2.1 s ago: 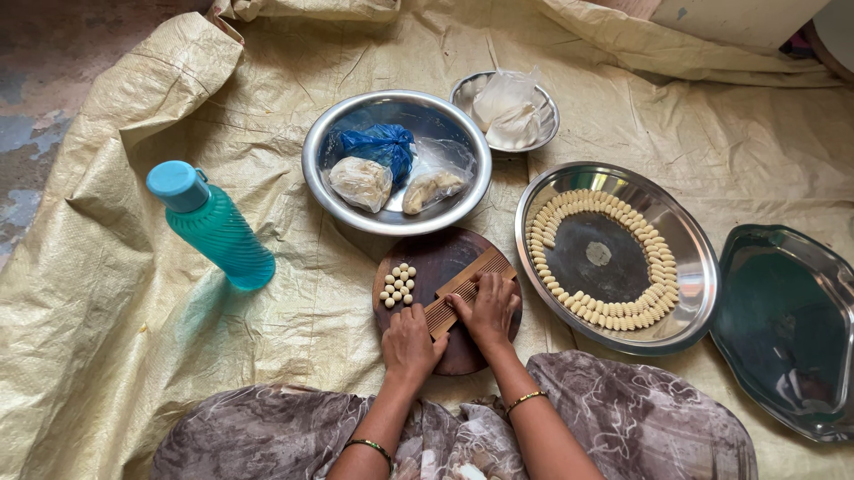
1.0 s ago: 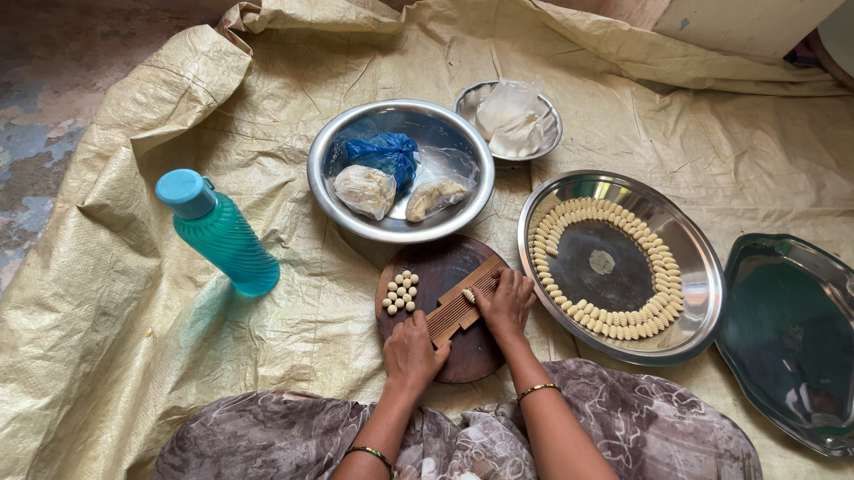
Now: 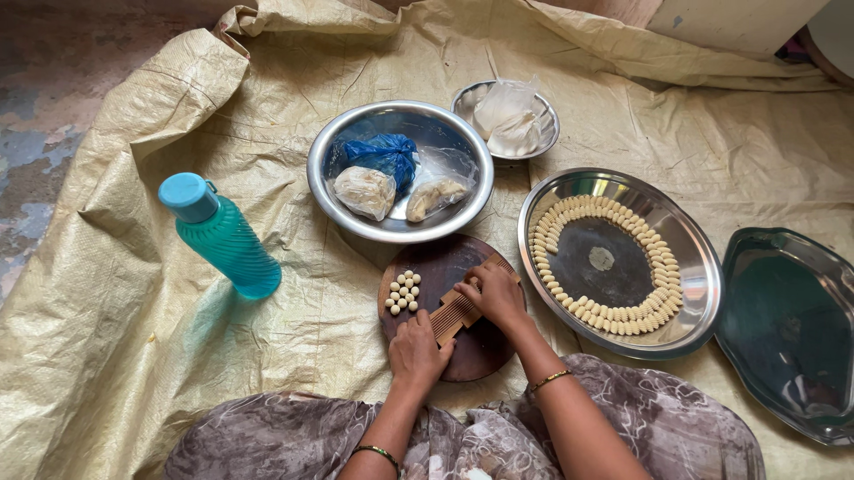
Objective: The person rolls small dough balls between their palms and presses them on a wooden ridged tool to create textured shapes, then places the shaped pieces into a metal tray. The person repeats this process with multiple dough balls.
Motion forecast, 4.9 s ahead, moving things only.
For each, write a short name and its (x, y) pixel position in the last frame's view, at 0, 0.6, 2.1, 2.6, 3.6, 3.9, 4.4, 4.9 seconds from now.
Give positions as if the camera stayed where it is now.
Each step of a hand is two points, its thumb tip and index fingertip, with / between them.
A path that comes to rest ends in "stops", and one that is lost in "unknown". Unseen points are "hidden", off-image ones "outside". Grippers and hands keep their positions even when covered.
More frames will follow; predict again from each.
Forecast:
right hand: (457, 289)/(469, 283) (554, 238)/(553, 237) (556, 251)/(556, 254) stops

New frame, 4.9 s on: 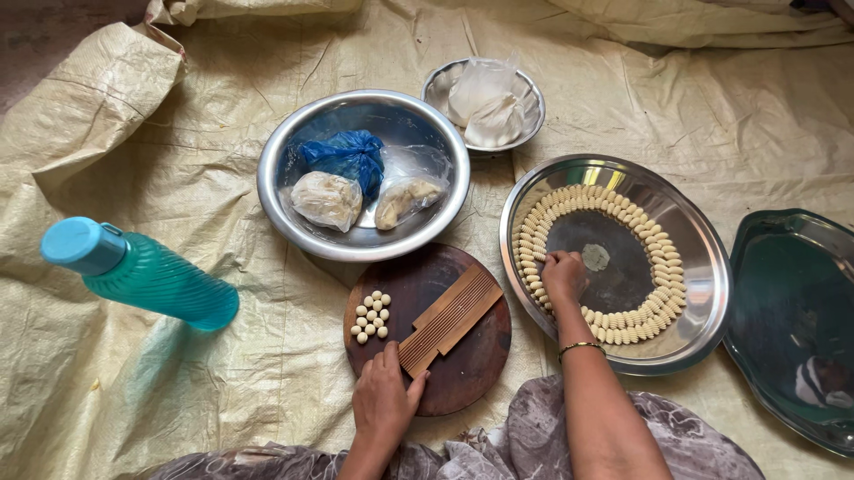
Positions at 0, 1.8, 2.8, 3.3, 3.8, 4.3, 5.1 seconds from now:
small dough ball: (386, 299) (386, 299) (386, 299) (385, 302) (438, 302) (431, 323) (435, 309)
right hand: (548, 258)/(548, 259) (495, 326)/(492, 318) (391, 316)/(388, 306) (382, 313)/(374, 302) (430, 314)/(440, 307) (424, 333)/(432, 323) (430, 317)/(450, 302)

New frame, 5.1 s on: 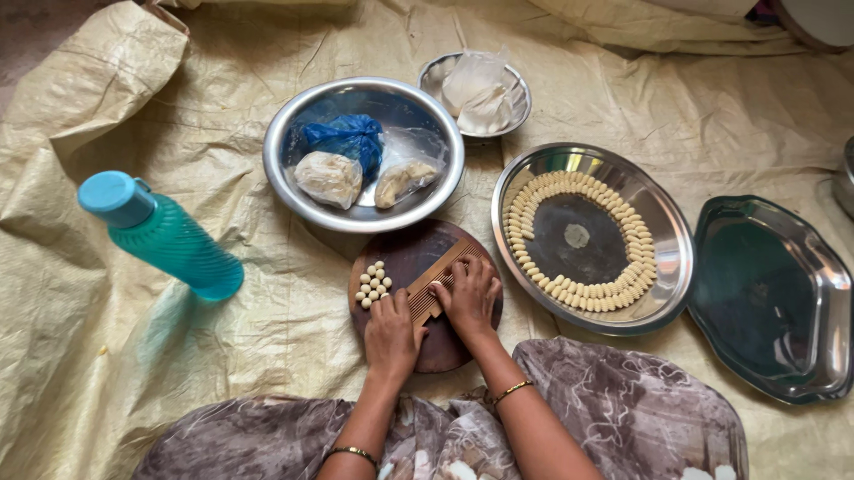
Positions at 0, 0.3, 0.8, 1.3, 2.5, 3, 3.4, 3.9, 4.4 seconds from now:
small dough ball: (434, 285) (437, 286) (446, 278) (450, 275) (541, 244) (527, 243) stops
right hand: (431, 287)/(450, 274) (436, 282)/(456, 271) (446, 274)/(463, 266) (456, 271)/(466, 264) (550, 240)/(547, 239) (533, 240)/(533, 241) stops

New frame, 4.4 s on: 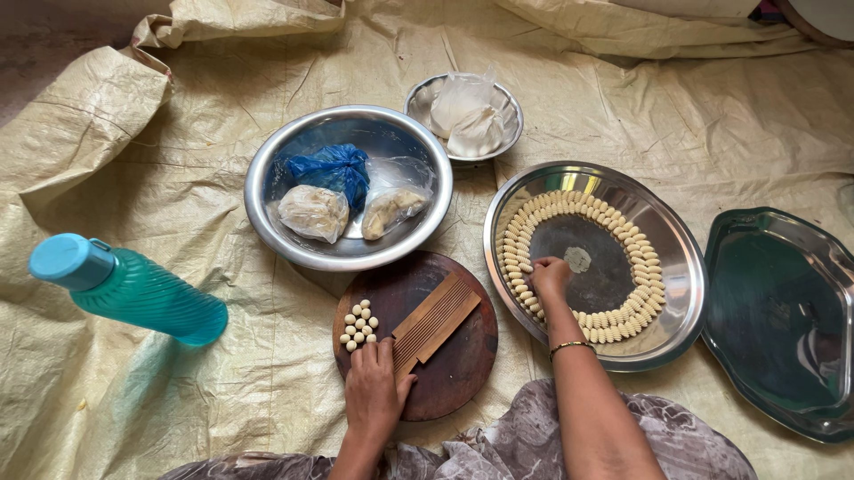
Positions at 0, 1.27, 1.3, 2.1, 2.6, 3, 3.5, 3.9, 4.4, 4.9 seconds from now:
small dough ball: (372, 321) (372, 321) (372, 321) (373, 329) (421, 337) (416, 341) (413, 337) (422, 329) (428, 321) (434, 317)
left hand: (414, 382)/(386, 340) (388, 354)/(353, 334) (376, 349)/(342, 333) (335, 363)/(324, 354) (413, 389)/(390, 355) (405, 384)/(387, 352) stops
right hand: (536, 265)/(533, 265) (500, 246)/(499, 239) (490, 249)/(487, 241) (375, 332)/(366, 314) (409, 345)/(428, 338) (402, 353)/(424, 332) (409, 337)/(432, 322) (419, 326)/(441, 314) (429, 317)/(450, 308) (439, 309)/(452, 307)

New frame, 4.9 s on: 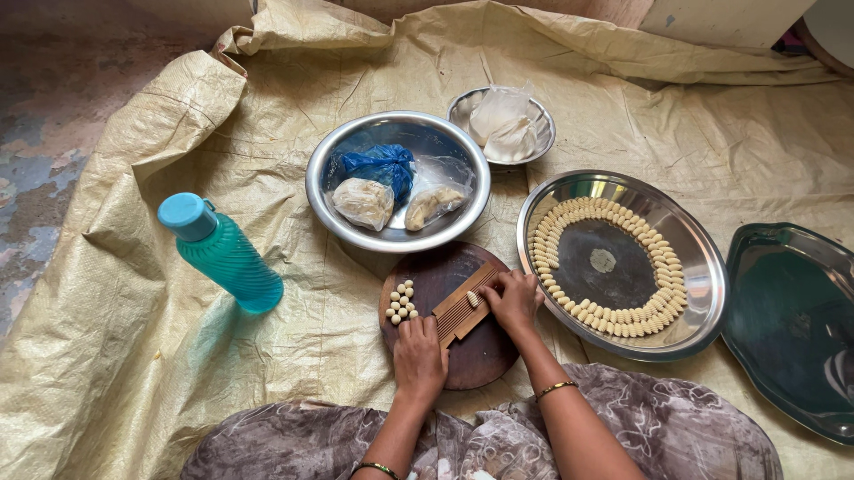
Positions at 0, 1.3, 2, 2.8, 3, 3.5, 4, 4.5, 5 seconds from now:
small dough ball: (472, 299) (558, 271) stops
small dough ball: (408, 283) (408, 283) (408, 283) (408, 283) (408, 283) (408, 283) (408, 281) (446, 276) (447, 320)
left hand: (445, 351)/(432, 326) (445, 350)/(432, 318) (445, 350)/(434, 317) (446, 351)/(433, 317) (446, 351)/(433, 317) (411, 311)/(393, 304) (376, 312)/(364, 307) (418, 326)/(403, 315) (447, 352)/(425, 319)
right hand: (478, 291)/(489, 291) (565, 265)/(564, 266) (562, 272)/(560, 274) (553, 273)/(561, 272) (554, 270)/(561, 272) (498, 255)/(494, 249) (417, 280)/(395, 267) (441, 280)/(445, 277) (441, 329)/(457, 316)

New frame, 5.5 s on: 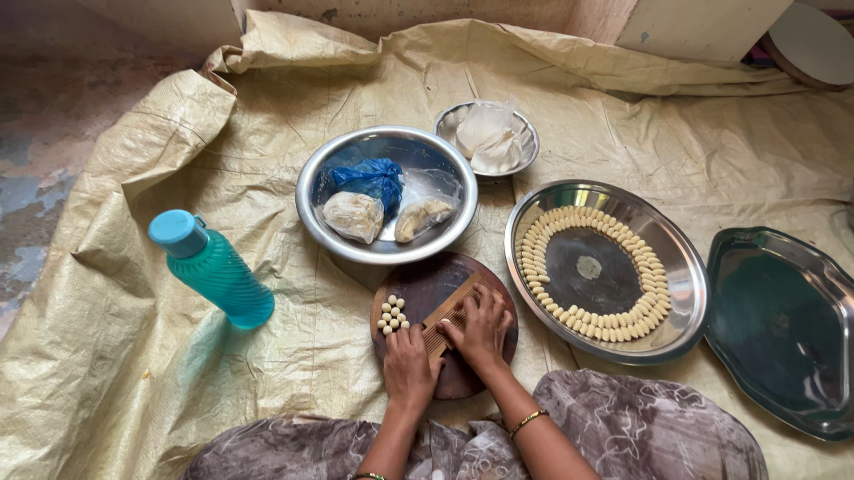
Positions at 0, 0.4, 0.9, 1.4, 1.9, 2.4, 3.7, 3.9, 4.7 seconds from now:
small dough ball: (444, 321) (449, 318) (456, 309) (459, 306) (488, 288) (515, 270) (546, 279) stops
right hand: (439, 326)/(460, 307) (448, 317)/(466, 305) (457, 308)/(476, 293) (463, 303)/(479, 288) (449, 302)/(458, 297) (521, 269)/(520, 266) (550, 276)/(552, 279) (549, 276)/(551, 279) (553, 285)/(552, 280)

